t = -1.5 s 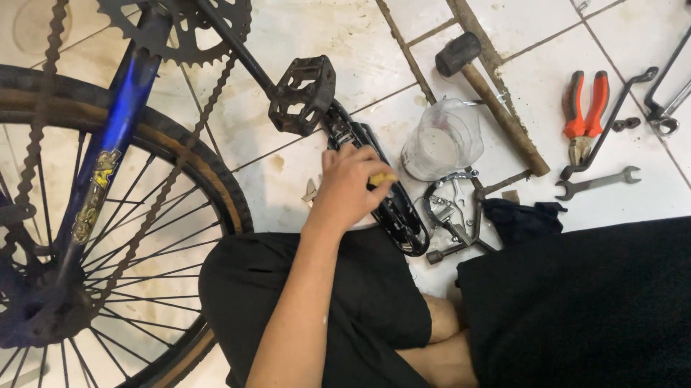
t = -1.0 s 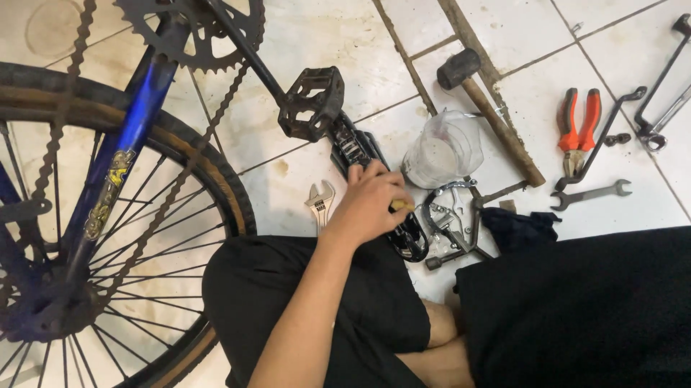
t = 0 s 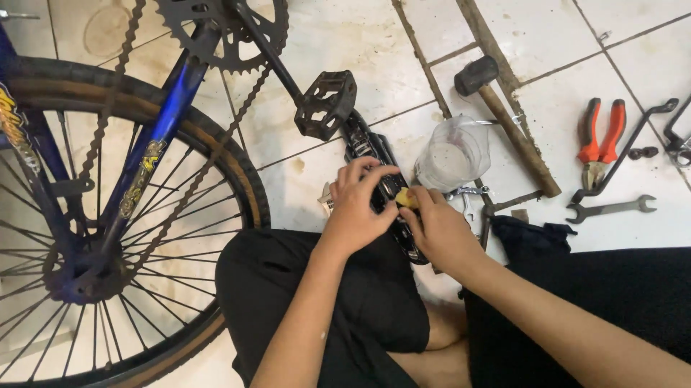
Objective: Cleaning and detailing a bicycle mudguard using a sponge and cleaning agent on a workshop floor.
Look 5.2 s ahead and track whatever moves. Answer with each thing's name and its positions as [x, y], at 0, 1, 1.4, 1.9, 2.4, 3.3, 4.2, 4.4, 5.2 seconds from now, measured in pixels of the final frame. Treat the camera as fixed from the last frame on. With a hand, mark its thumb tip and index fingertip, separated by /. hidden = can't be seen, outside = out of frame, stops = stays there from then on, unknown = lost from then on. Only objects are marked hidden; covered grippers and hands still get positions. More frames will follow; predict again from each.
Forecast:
black bicycle mudguard: [385, 189] [389, 188] [388, 177] [389, 165] [393, 164] [398, 167] [406, 166] stops
small yellow sponge: [406, 198] [468, 139] [447, 146] hidden hidden [468, 140] [483, 122] [486, 116] [477, 129]
left hand: [392, 207]/[400, 171] [401, 185]/[405, 170] [368, 151]/[407, 159] [347, 139]/[412, 144] [352, 138]/[426, 148] [362, 150]/[422, 150] [371, 146]/[426, 158] stops
right hand: [404, 211]/[409, 194] [473, 152]/[483, 140] [494, 131]/[474, 125] [472, 154]/[463, 165] [464, 167]/[475, 166] [481, 132]/[458, 122] [478, 129]/[460, 115] [475, 131]/[461, 106] [468, 132]/[453, 132]

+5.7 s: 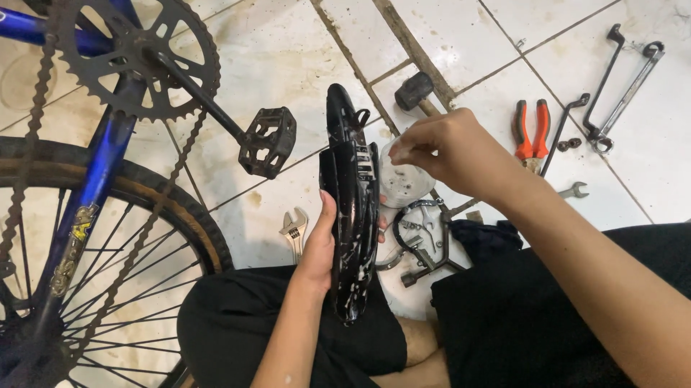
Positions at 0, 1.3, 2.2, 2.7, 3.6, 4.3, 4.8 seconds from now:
small yellow sponge: [413, 154] [412, 166] [372, 163] [344, 180] [369, 249] [358, 158] [364, 199]
left hand: [317, 185]/[377, 195] [313, 189]/[379, 199] [303, 191]/[367, 199] [325, 190]/[357, 182] [336, 200]/[361, 190] [322, 195]/[365, 192] [301, 195]/[362, 190]
right hand: [401, 158]/[397, 156] [408, 170]/[399, 173] [379, 172]/[371, 149] [352, 197]/[349, 192] [388, 269]/[356, 247] [368, 165]/[364, 156] [369, 213]/[365, 204]

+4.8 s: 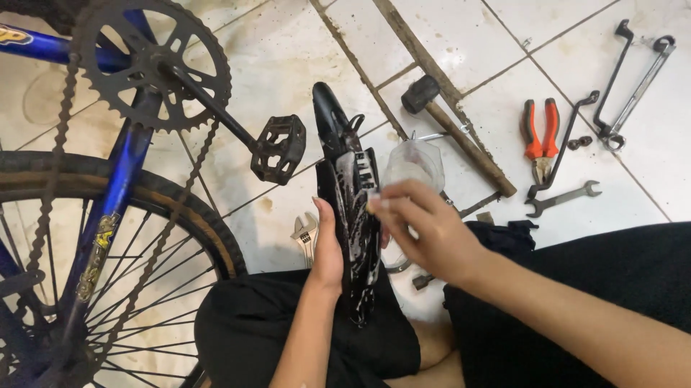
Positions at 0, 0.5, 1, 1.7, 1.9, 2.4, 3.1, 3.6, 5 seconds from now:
black bicycle mudguard: [352, 205] [345, 207] [350, 214] [349, 221] [351, 224] [351, 228] [351, 228] [356, 229] [360, 226]
small yellow sponge: [375, 202] [359, 253] [369, 215] [372, 203] [379, 190] [374, 202] [372, 212] [383, 187] [384, 183]
left hand: [313, 199]/[372, 193] [298, 194]/[374, 197] [295, 193]/[377, 191] [290, 197]/[374, 203] [292, 198]/[375, 213] [290, 198]/[380, 231] [293, 200]/[380, 220] [294, 194]/[384, 234] [309, 197]/[391, 222]
right hand: [381, 215]/[377, 206] [372, 259]/[359, 262] [381, 226]/[367, 222] [383, 216]/[376, 211] [387, 206]/[378, 200] [396, 204]/[379, 199] [384, 218]/[372, 210] [396, 191]/[385, 186] [395, 187]/[393, 191]

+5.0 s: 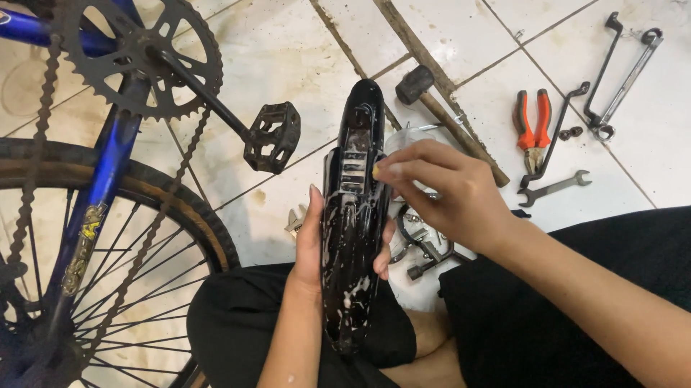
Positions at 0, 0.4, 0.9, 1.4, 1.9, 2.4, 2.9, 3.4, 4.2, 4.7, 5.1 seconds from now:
black bicycle mudguard: [354, 217] [357, 215] [363, 207] [378, 207] [376, 225] [376, 228] [365, 208] [361, 197] [364, 193] stops
small yellow sponge: [379, 171] [383, 170] [390, 156] [402, 153] [410, 157] [414, 158] [399, 180] [396, 179] [387, 176] [389, 156] [387, 190]
left hand: [302, 187]/[386, 212] [302, 185]/[387, 214] [297, 180]/[400, 213] [317, 177]/[414, 202] [329, 173]/[412, 206] [366, 228]/[403, 200] [364, 239]/[384, 196] [367, 234]/[374, 202] [377, 231]/[375, 193] [384, 246]/[383, 204] [383, 241]/[380, 200]
right hand: [391, 175]/[388, 179] [394, 176]/[389, 178] [400, 160]/[398, 162] [410, 156]/[404, 160] [417, 163]/[411, 159] [418, 162]/[410, 155] [399, 188]/[400, 174] [394, 191]/[393, 176] [398, 178]/[391, 169] [390, 172]/[390, 159] [397, 202]/[392, 194]

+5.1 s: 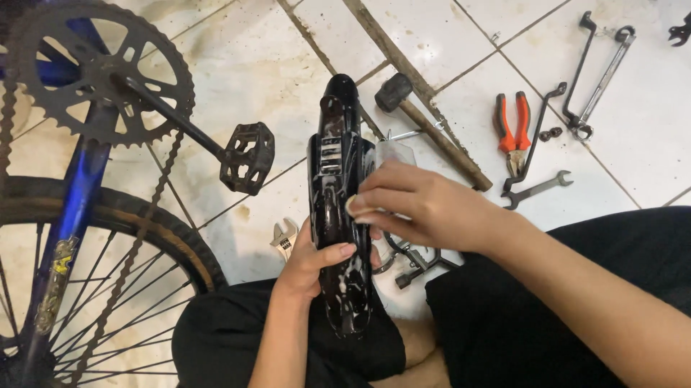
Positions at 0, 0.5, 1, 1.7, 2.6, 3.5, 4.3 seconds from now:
black bicycle mudguard: [340, 206] [331, 215] [336, 224] [335, 226] [334, 218] [329, 213] [316, 202]
small yellow sponge: [354, 206] [355, 176] [351, 238] [364, 196] [359, 186] [351, 216] [349, 251]
left hand: [358, 255]/[355, 212] [272, 211]/[352, 214] [286, 216]/[357, 238] [280, 220]/[356, 244] [273, 205]/[355, 218] [322, 224]/[332, 203] [328, 217]/[322, 199]
right hand: [364, 217]/[359, 209] [359, 188]/[354, 173] [360, 249]/[351, 241] [368, 208]/[359, 194] [362, 197]/[357, 184] [355, 225]/[354, 216] [357, 262]/[353, 251]

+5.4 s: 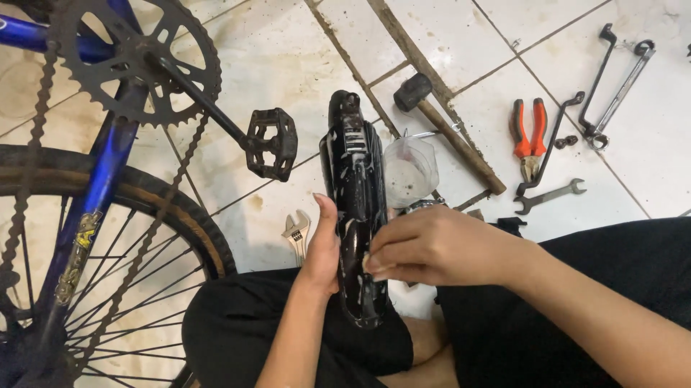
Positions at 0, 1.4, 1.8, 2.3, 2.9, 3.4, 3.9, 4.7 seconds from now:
black bicycle mudguard: [357, 206] [352, 189] [362, 186] [369, 180] [356, 184] [347, 203] [337, 199] [347, 204]
small yellow sponge: [369, 262] [364, 256] [377, 254] [394, 181] [380, 226] [368, 222] [353, 288] [365, 229]
left hand: [328, 196]/[381, 198] [330, 211]/[342, 200] [347, 219]/[366, 210] [360, 223]/[375, 211] [329, 200]/[371, 190] [306, 190]/[372, 184] [299, 194]/[369, 193] [331, 203]/[381, 210]
right hand: [376, 274]/[374, 266] [373, 262]/[366, 264] [385, 259]/[385, 258] [402, 191]/[400, 177] [391, 235]/[387, 227] [374, 230]/[368, 224] [365, 296]/[356, 290] [374, 235]/[374, 229]

